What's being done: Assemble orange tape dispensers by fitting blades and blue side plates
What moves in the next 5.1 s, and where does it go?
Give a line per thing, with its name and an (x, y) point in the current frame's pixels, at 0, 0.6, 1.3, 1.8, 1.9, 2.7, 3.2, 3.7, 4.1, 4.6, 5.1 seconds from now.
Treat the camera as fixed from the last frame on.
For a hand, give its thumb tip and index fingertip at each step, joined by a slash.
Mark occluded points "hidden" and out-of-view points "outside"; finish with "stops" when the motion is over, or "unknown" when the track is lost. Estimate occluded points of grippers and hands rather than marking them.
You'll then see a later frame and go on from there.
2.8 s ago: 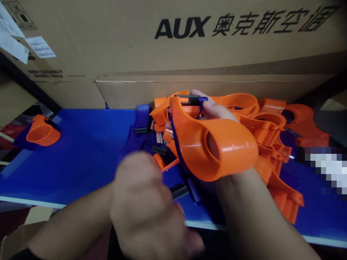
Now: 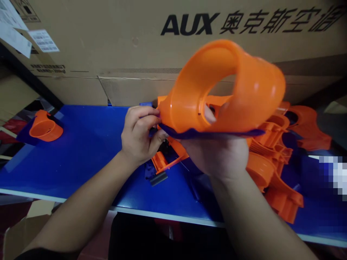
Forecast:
orange tape dispenser body: (217, 90) (199, 35) (166, 128) (157, 100) (165, 92) (183, 84) (185, 88) (179, 94) (166, 89) (148, 86) (144, 92)
curved blue plastic cover: (209, 134) (189, 84) (161, 94) (103, 63) (121, 90) (141, 121) (141, 121) hidden hidden hidden hidden
small blue side plate: hidden hidden hidden (177, 125) (183, 122) (199, 120) (201, 123) (192, 123) (166, 126) (144, 106) (148, 107)
black roller: hidden hidden hidden hidden hidden hidden hidden hidden (176, 134) (154, 114) (157, 109)
black ridged plastic piece: (159, 178) (159, 178) (159, 178) (159, 178) (159, 178) (165, 193) (157, 134) hidden hidden hidden hidden
left hand: (171, 133)/(158, 118) (167, 122)/(155, 121) (152, 100)/(146, 124) (104, 81)/(111, 96) (118, 94)/(119, 103) (161, 200)/(158, 189) (158, 136)/(150, 139) (174, 125)/(163, 102) (169, 126)/(164, 109) (141, 101)/(142, 103) (145, 102)/(151, 108)
right hand: (216, 98)/(186, 105) (167, 126)/(166, 112) (150, 124)/(158, 117) (157, 123)/(165, 124) (162, 117)/(170, 120) (174, 111)/(183, 113) (177, 113)/(185, 114) (171, 120)/(177, 113) (162, 133)/(158, 117) (153, 129)/(156, 103) (156, 115)/(152, 105)

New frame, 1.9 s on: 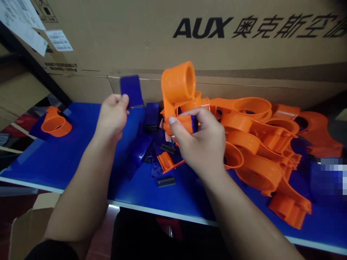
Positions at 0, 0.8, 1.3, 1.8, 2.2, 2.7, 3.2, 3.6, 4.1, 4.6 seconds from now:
orange tape dispenser body: (177, 94) (196, 87) (197, 91) (191, 96) (179, 91) (161, 88) (156, 93) (157, 94) (162, 100) (165, 104)
curved blue plastic cover: (132, 90) (150, 121) (150, 121) hidden hidden hidden hidden hidden hidden hidden
small blue side plate: (194, 124) (210, 123) (212, 125) (203, 126) (177, 127) (155, 107) (159, 107) (160, 111) (163, 116) (163, 122)
black roller: hidden hidden hidden hidden (186, 135) (164, 115) (167, 110) (170, 113) (171, 116) hidden
black ridged plastic piece: (166, 182) (172, 192) (165, 135) hidden hidden hidden hidden hidden hidden hidden
left hand: (129, 94)/(129, 103) (167, 199)/(164, 188) (165, 137)/(157, 139) (185, 126)/(174, 103) (179, 127)/(175, 111) (153, 101)/(153, 103) (157, 103)/(161, 109) (162, 121)/(165, 99) (165, 123)/(169, 106) (159, 130)/(170, 118)
right hand: (173, 118)/(180, 121) (186, 113)/(194, 115) (188, 115)/(196, 116) (181, 121)/(188, 114) (172, 134)/(170, 118) (163, 129)/(168, 104) (166, 116)/(162, 106) (172, 119)/(166, 108) (170, 123)/(167, 111) (170, 125)/(164, 120)

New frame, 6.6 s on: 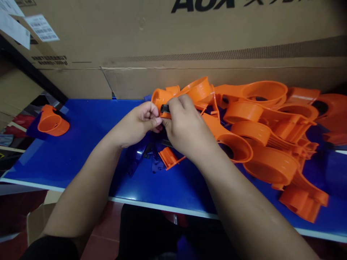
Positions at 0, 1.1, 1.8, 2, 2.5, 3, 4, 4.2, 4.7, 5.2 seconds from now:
orange tape dispenser body: (161, 99) (162, 99) (164, 99) (163, 97) (166, 94) (166, 94) (174, 93) (174, 95) (170, 94) (173, 97)
black roller: (165, 109) (165, 107) (166, 109) (167, 107) (175, 104) (173, 110) hidden hidden hidden hidden
metal cutting blade: hidden hidden hidden hidden hidden hidden (195, 109) (188, 113) (181, 122) (176, 115)
left hand: (166, 121)/(156, 118) (192, 247)/(185, 238) (184, 240)/(180, 234) (164, 223)/(173, 213) (159, 134)/(156, 134) (173, 113)/(173, 109) (163, 127)/(159, 122) (168, 125)/(161, 122) (171, 125)/(177, 119) (163, 117)/(167, 114)
right hand: (168, 117)/(165, 112) (160, 117)/(162, 109) (163, 117)/(164, 111) (163, 116)/(164, 110) (168, 114)/(170, 107) (173, 117)/(170, 112) (181, 109)/(183, 106) (179, 111)/(180, 108) (179, 114)/(172, 113) (169, 119)/(168, 95)

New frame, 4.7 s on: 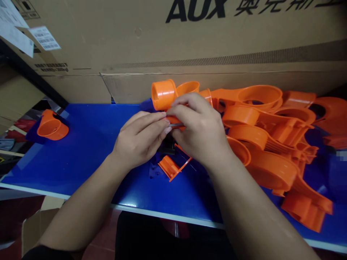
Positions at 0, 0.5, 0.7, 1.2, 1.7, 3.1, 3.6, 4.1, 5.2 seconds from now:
orange tape dispenser body: (165, 99) (168, 101) (166, 100) (169, 100) (172, 96) (142, 107) stops
metal cutting blade: (176, 126) (171, 119) (171, 120) (158, 118) (151, 113) (154, 133) (154, 133) (154, 133) hidden
orange tape dispenser with blue cover: (50, 126) (50, 126) (50, 126) (50, 126) (50, 126) (50, 126) (49, 122) (48, 117) (174, 118)
left hand: (166, 129)/(172, 123) (158, 121)/(162, 118) (158, 124)/(162, 119) (142, 119)/(150, 118) (148, 113)/(145, 117) (157, 126)/(155, 126) (78, 102)/(63, 104) (73, 117)/(61, 126) (164, 94)/(166, 90)
right hand: (175, 118)/(167, 117) (164, 123)/(163, 99) (167, 121)/(160, 101) (167, 120)/(162, 103) (170, 117)/(171, 98) (174, 121)/(163, 97) (173, 120)/(162, 99) (171, 121)/(165, 105) (184, 101)/(179, 81)

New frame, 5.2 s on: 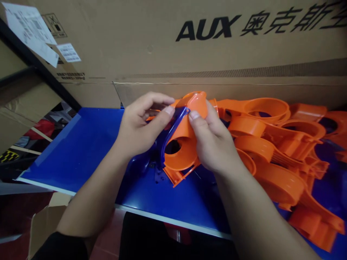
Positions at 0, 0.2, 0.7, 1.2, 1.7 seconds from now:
orange tape dispenser with blue cover: (182, 131) (176, 133) (176, 137) (160, 127) (158, 128)
left hand: (173, 109)/(175, 104) (171, 120)/(173, 115) (165, 126)/(167, 121) (149, 110)/(149, 111) (145, 106)/(142, 112)
right hand: (191, 113)/(186, 94) (184, 119)/(182, 91) (172, 118)/(169, 92) (155, 103)/(149, 88) (145, 103)/(135, 97)

